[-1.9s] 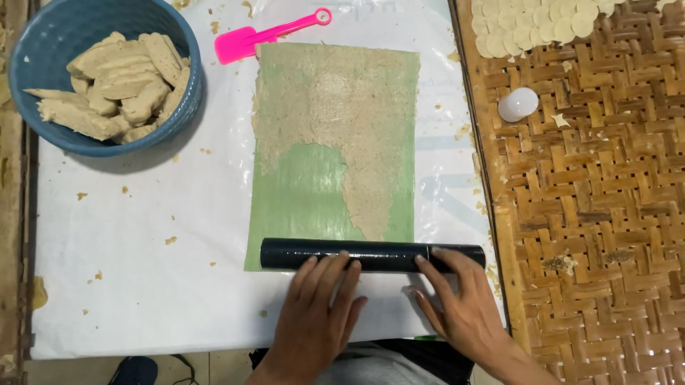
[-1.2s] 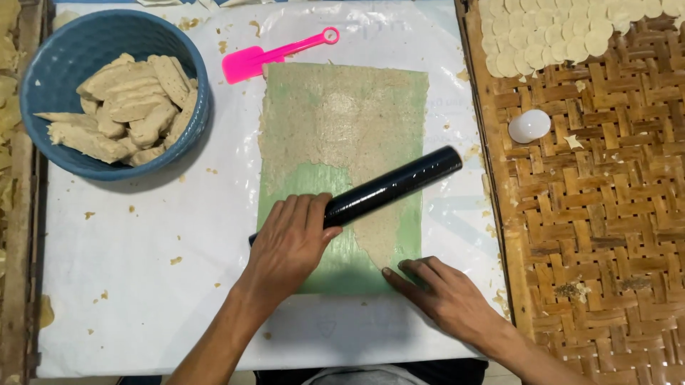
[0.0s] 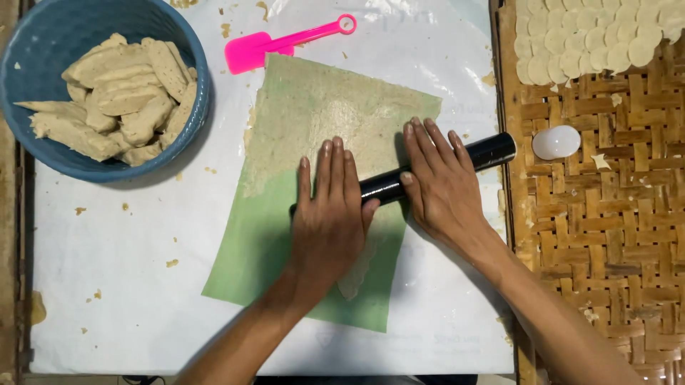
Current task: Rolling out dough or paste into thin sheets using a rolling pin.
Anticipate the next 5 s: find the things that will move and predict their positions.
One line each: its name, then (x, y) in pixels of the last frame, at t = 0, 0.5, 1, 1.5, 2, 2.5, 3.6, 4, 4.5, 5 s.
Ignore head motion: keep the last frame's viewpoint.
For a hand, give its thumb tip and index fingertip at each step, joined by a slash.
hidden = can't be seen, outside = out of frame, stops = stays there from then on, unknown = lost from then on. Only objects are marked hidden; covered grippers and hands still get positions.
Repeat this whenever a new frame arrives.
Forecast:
black rolling pin: (400, 183) (410, 207) (377, 174) (381, 195) (408, 236) (379, 92) (359, 89) (363, 94) (369, 93) (368, 104)
green sheet coated with thin dough: (325, 190) (328, 192) (318, 170) (320, 162) (326, 155) (355, 165) (364, 168) stops
small piece of dough: hidden hidden hidden hidden hidden hidden hidden (170, 66) (165, 58) (360, 60)
left hand: (382, 194)/(349, 150) (350, 237)/(366, 200) (333, 201)/(331, 169) (356, 220)/(322, 175) (366, 266)/(363, 227) (338, 168)/(321, 135) (278, 109)/(286, 116) (278, 113)/(293, 126) (337, 134)/(322, 134) (341, 141)/(327, 111)
right hand: (401, 171)/(403, 126) (394, 313)/(400, 249) (351, 304)/(345, 270) (385, 203)/(391, 154) (360, 322)/(358, 299) (440, 285)/(438, 269) (210, 156)/(177, 122) (190, 97)/(160, 73) (160, 74)/(145, 47) (381, 63)/(379, 39)

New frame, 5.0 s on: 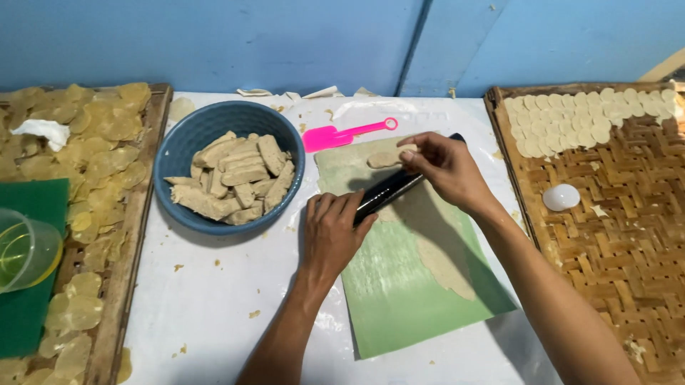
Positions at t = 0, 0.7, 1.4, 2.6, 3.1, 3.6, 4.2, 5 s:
black rolling pin: (392, 187) (391, 183) (387, 187) (399, 245) (398, 247) (399, 233) (407, 242) (394, 220)
small piece of dough: (385, 159) (406, 225) (385, 242) hidden hidden (381, 251) stops
left hand: (373, 214)/(363, 193) (370, 212)/(353, 193) (360, 217)/(352, 191) (366, 249)/(354, 223) (359, 243)/(347, 212) (359, 204)/(340, 176) (372, 257)/(360, 223) (355, 202)/(341, 177)
right hand: (402, 159)/(399, 146) (422, 231)/(419, 219) (397, 249)/(392, 237) (396, 248)/(391, 214) (400, 242)/(394, 210) (398, 199)/(392, 176) (407, 237)/(408, 204) (387, 197)/(381, 174)

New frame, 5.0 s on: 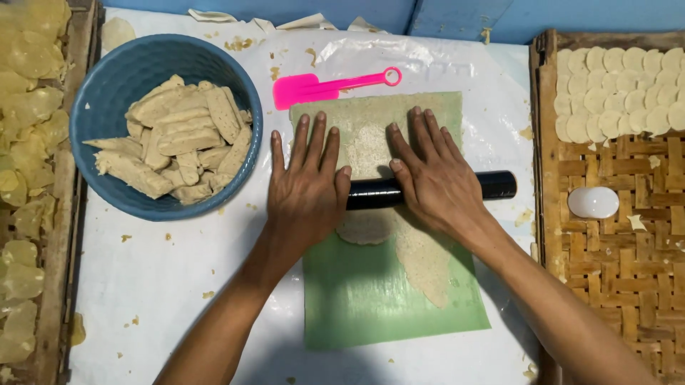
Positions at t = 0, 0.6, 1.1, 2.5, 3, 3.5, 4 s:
black rolling pin: (396, 191) (394, 185) (413, 218) (410, 190) (405, 200) (403, 224) (397, 249)
left hand: (348, 162)/(335, 125) (342, 160)/(330, 122) (376, 222)/(355, 177) (359, 153)/(338, 110) (359, 171)/(342, 131) (366, 187)/(339, 143) (351, 217)/(334, 173)
right hand: (391, 160)/(391, 124) (394, 161)/(404, 124) (416, 221)/(425, 177) (437, 154)/(451, 117) (433, 170)/(441, 134) (440, 187)/(449, 153) (440, 215)/(449, 180)

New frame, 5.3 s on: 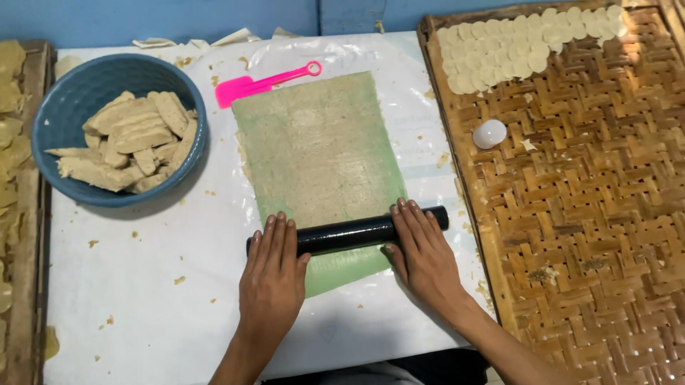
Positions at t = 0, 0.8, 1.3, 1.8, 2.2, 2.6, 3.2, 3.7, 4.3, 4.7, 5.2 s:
black rolling pin: (348, 234) (345, 223) (348, 206) (348, 190) (345, 190) (337, 187) (345, 235) (355, 252) (344, 223) (353, 249) (367, 273)
small piece of dough: (318, 202) (318, 243) (318, 221) (316, 201) (316, 200) (311, 192) (319, 223) stops
left hand: (309, 256)/(291, 224) (304, 206)/(271, 173) (306, 175)/(270, 143) (297, 140)/(268, 110) (290, 138)/(266, 111) (277, 138)/(253, 114) (308, 249)/(275, 214) (307, 284)/(299, 259) (294, 193)/(266, 169) (314, 255)/(284, 223) (326, 311)/(304, 279)
right hand: (384, 244)/(395, 207) (363, 216)/(381, 174) (362, 185)/(377, 151) (355, 145)/(369, 116) (355, 149)/(369, 127) (348, 141)/(367, 114) (381, 238)/(387, 197) (396, 258)/(394, 222) (356, 185)/(365, 155) (378, 232)/(375, 197) (407, 291)/(404, 255)

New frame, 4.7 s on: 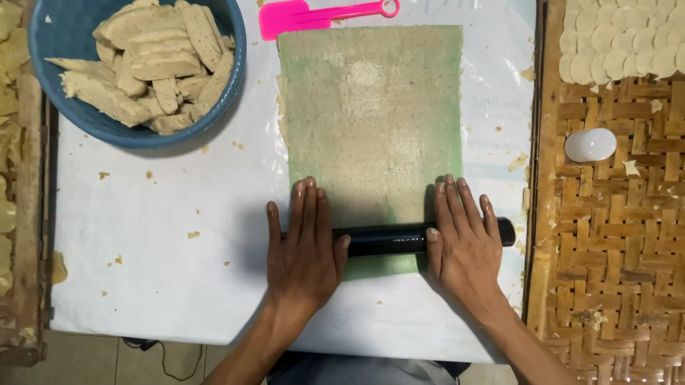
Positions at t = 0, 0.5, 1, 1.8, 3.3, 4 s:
black rolling pin: (396, 240) (404, 269) (420, 237) (407, 211) (418, 238) (436, 278)
left hand: (348, 234)/(322, 190) (349, 299)/(334, 262) (360, 263)/(351, 228) (365, 222)/(336, 179) (374, 245)/(342, 202) (379, 306)/(374, 273)
right hand: (430, 227)/(437, 183) (441, 294)/(452, 259) (435, 240)/(445, 208) (412, 201)/(423, 153) (407, 232)/(416, 184) (447, 298)/(453, 281)

